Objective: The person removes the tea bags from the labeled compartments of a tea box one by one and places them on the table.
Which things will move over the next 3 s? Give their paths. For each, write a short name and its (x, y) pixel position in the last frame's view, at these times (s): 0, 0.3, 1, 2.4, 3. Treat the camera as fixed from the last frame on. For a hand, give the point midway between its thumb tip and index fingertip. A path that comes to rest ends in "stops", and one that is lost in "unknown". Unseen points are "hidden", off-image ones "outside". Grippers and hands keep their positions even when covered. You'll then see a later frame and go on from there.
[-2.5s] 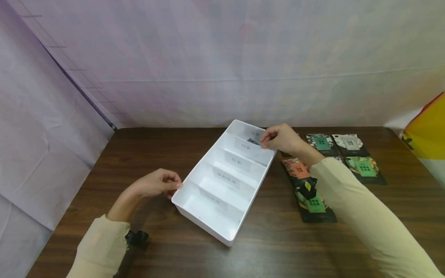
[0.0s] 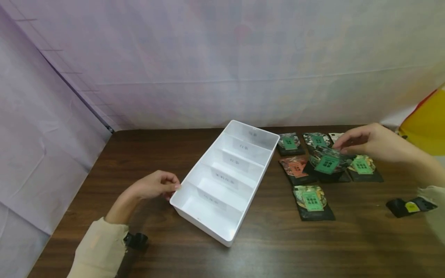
green and black tea bag: (327, 164) (348, 177) (361, 203) (348, 202) (348, 202)
right hand: (341, 149) (361, 160) (360, 181) (334, 162) (305, 144)

